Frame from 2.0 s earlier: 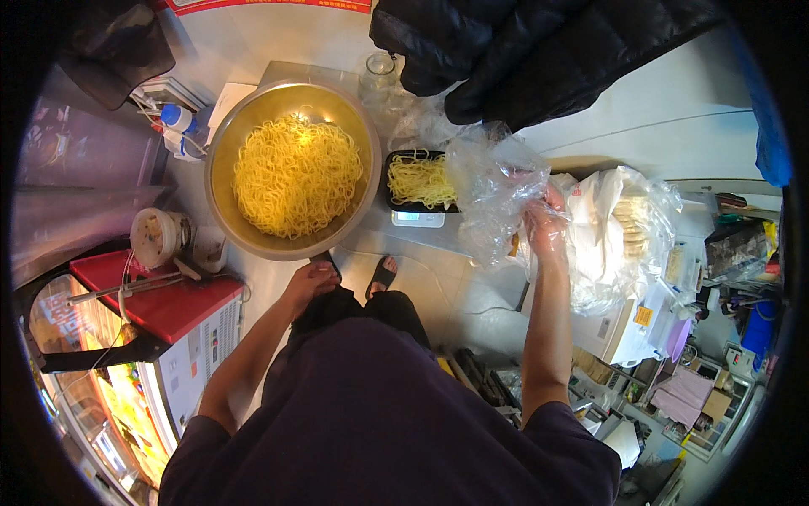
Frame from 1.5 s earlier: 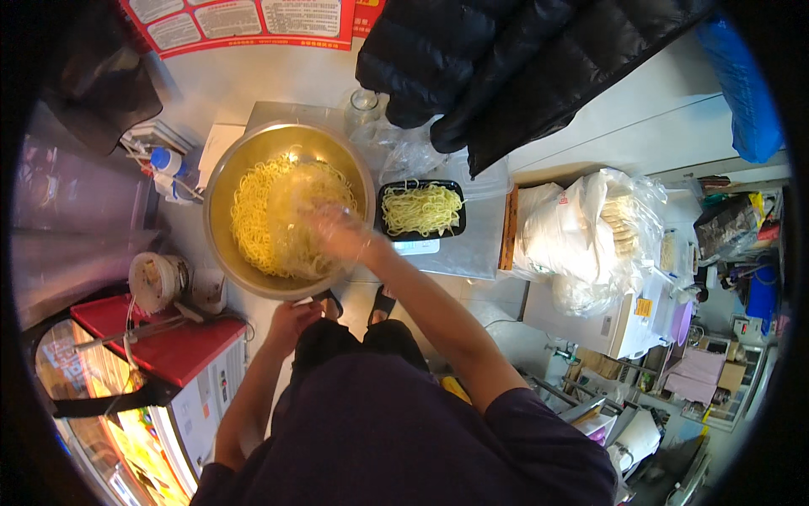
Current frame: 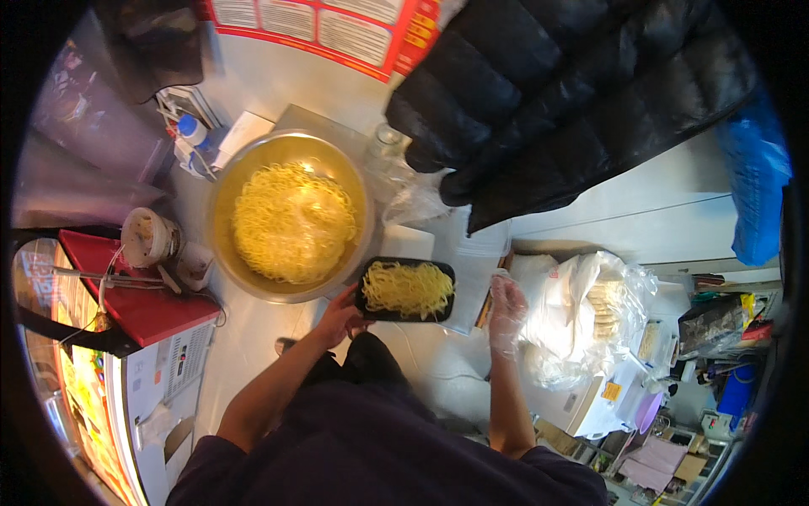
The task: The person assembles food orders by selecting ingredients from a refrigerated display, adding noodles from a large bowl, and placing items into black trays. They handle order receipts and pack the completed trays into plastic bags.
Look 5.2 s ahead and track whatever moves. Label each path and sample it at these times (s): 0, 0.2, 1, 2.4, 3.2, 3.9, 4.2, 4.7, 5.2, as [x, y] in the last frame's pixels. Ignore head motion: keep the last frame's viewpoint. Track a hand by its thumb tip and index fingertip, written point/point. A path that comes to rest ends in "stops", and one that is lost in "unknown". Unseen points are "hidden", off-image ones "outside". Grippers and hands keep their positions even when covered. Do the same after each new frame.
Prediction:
black plastic tray: [406, 290] [330, 333] hidden hidden hidden hidden hidden hidden hidden
left hand: [361, 311]/[362, 281] [298, 346]/[302, 306] unknown
right hand: [498, 282]/[496, 278] [461, 272]/[460, 266] [95, 433]/[94, 432] unknown

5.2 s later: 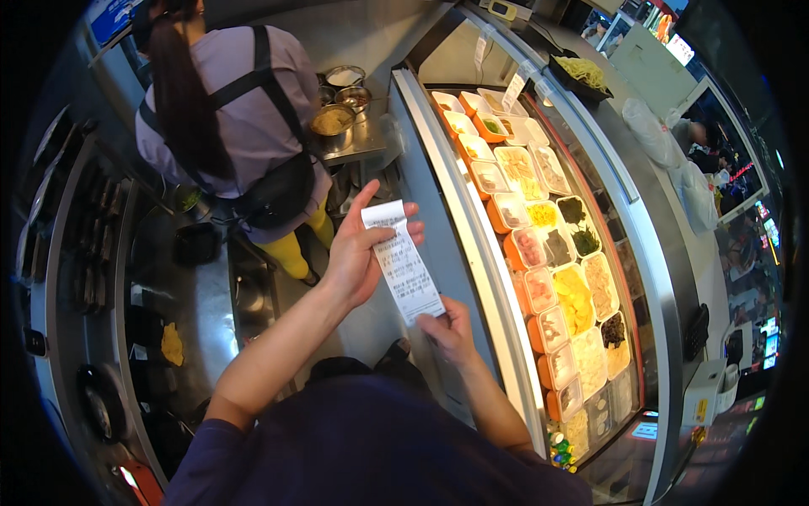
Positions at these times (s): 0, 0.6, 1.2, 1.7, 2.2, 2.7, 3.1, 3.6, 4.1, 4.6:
black plastic tray: [582, 77] [582, 77] [582, 77] [582, 77] [582, 77] [573, 78] [567, 62] stops
white paper receipt: [402, 262] [542, 206] [555, 149] [556, 134] [547, 112] [517, 107] [537, 110] [542, 102] stops
left hand: [392, 232]/[375, 185] [534, 189]/[524, 164] [558, 133]/[561, 126] [562, 135]/[569, 137] [550, 108]/[558, 124] [512, 143]/[516, 141] [529, 141]/[535, 143] [533, 140]/[537, 140] [534, 134]/[537, 136] [533, 103]/[537, 105]
right hand: [418, 321]/[415, 308] [514, 260]/[522, 238] [538, 216]/[541, 217] [555, 210]/[556, 203] [530, 186]/[535, 176] [597, 92]/[601, 100] [556, 127]/[556, 135] [537, 116]/[547, 111] [541, 120]/[552, 116] [507, 144]/[513, 139]

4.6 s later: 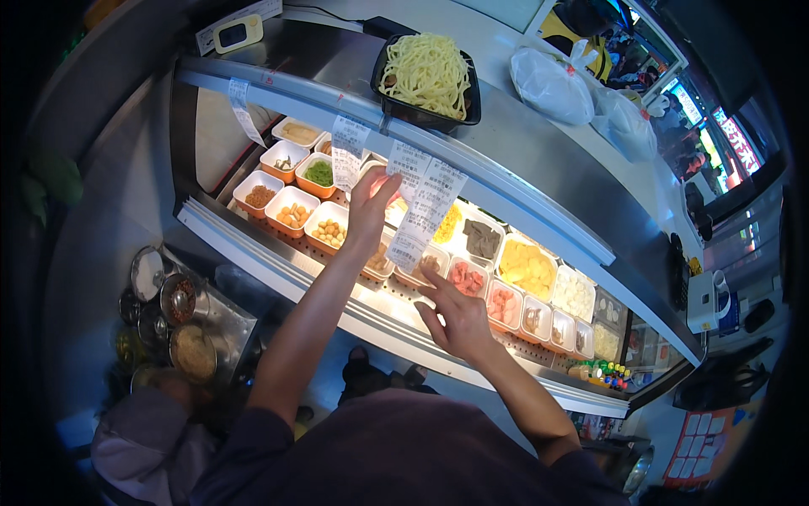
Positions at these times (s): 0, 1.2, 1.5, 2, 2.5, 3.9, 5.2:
white paper receipt: [404, 171] [375, 322] [397, 323] [407, 312] [399, 305] [393, 191] [396, 185]
left hand: [396, 178]/[400, 171] [334, 324]/[336, 320] [344, 327]/[337, 292] [389, 314]/[390, 301] [385, 320]/[399, 314] [381, 196]/[392, 195] [393, 271]/[395, 259]
right hand: [422, 305]/[425, 291] [427, 307]/[422, 304] [434, 296]/[431, 296] [430, 300]/[428, 293] [432, 273]/[429, 255] [417, 232]/[421, 222] [477, 340]/[487, 338]

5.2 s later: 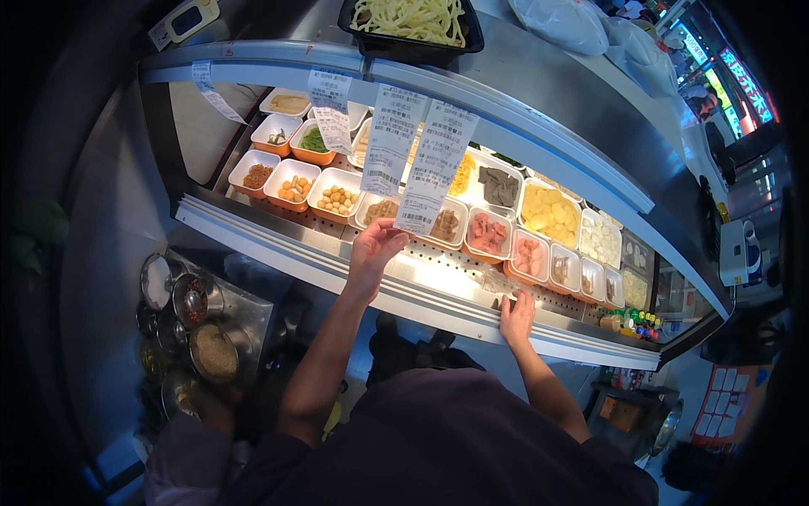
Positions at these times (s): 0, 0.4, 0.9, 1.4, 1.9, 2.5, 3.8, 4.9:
black plastic tray: hidden hidden hidden hidden outside outside outside [648, 465]
white paper receipt: [435, 167] [434, 167] [434, 168] [426, 146] hidden hidden hidden hidden
left hand: [404, 237]/[406, 223] [404, 237]/[405, 224] [405, 239]/[403, 221] [355, 329]/[362, 314] outside outside outside [648, 459]/[648, 454]
right hand: [505, 298]/[515, 294] [506, 298]/[516, 294] [506, 299]/[515, 295] [448, 321]/[446, 306] [393, 480]/[387, 475] outside outside [633, 479]/[630, 478]

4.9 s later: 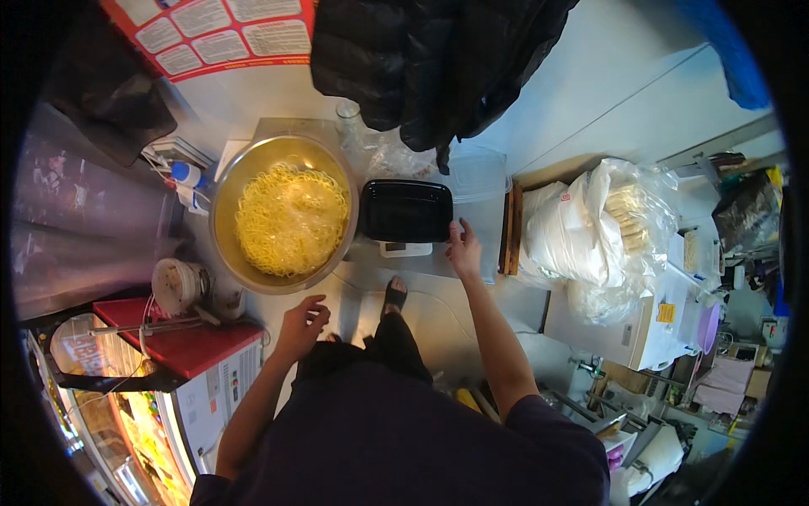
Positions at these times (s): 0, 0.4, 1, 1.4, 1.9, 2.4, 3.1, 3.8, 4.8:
clear plastic bag: [301, 215] [301, 215] [301, 215] [284, 200] [276, 192] [267, 189] [202, 46] [368, 134] [387, 191]
handful of yellow noodles: hidden hidden hidden hidden hidden [262, 194] [168, 110] [338, 180] [383, 203]
left hand: [327, 314]/[324, 298] [370, 281]/[371, 266] [338, 282]/[334, 269] [260, 279]/[246, 265] [265, 263]/[258, 258] [263, 254]/[256, 250] [264, 312]/[266, 305] [284, 367]/[284, 363] [287, 343]/[287, 338]
right hand: [453, 227]/[456, 224] [431, 270]/[432, 264] [361, 260]/[358, 254] [288, 231]/[268, 188] [290, 205]/[278, 176] [282, 180]/[275, 177] [214, 29]/[190, 30] [383, 130]/[359, 111] [398, 194]/[396, 180]

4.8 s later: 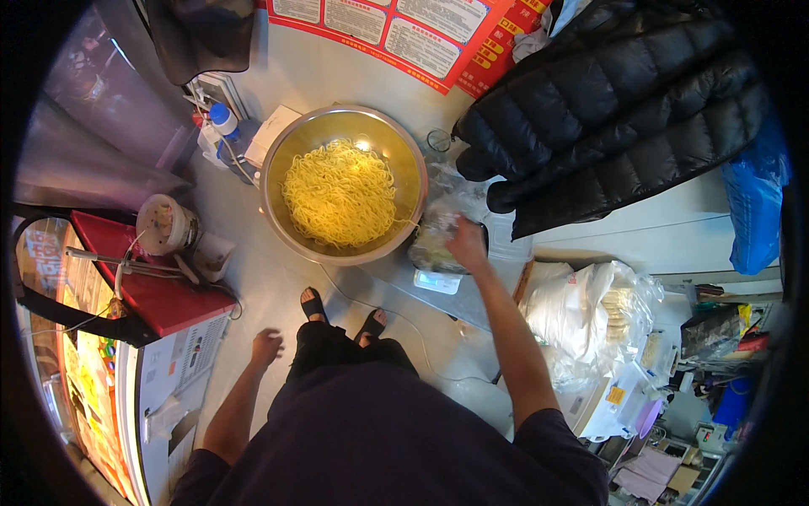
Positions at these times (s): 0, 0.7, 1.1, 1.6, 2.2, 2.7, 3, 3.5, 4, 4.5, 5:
clear plastic bag: [442, 230] [475, 246] [467, 237] [330, 207] [431, 58] [572, 91] [578, 172] [473, 254] [482, 275] [394, 216] [358, 200]
handful of yellow noodles: hidden hidden hidden [327, 208] [340, 85] [486, 112] [553, 231] [446, 249] [449, 252] stops
left hand: [282, 337]/[281, 331] [408, 257]/[405, 246] [409, 256]/[408, 253] [257, 321]/[256, 316] [238, 322]/[240, 317] [250, 337]/[251, 334] [256, 351]/[256, 348] [260, 342]/[259, 336] [259, 332]/[259, 325] [266, 333]/[265, 325] [414, 262]/[406, 251]
right hand: [448, 235]/[450, 221] [491, 255]/[492, 241] [476, 247]/[478, 228] [338, 200]/[331, 187] [415, 31]/[402, 4] [589, 4]/outside [589, 153]/[580, 112] [488, 250]/[482, 236] [498, 266]/[494, 252] [404, 218]/[404, 184] [487, 261]/[495, 258]

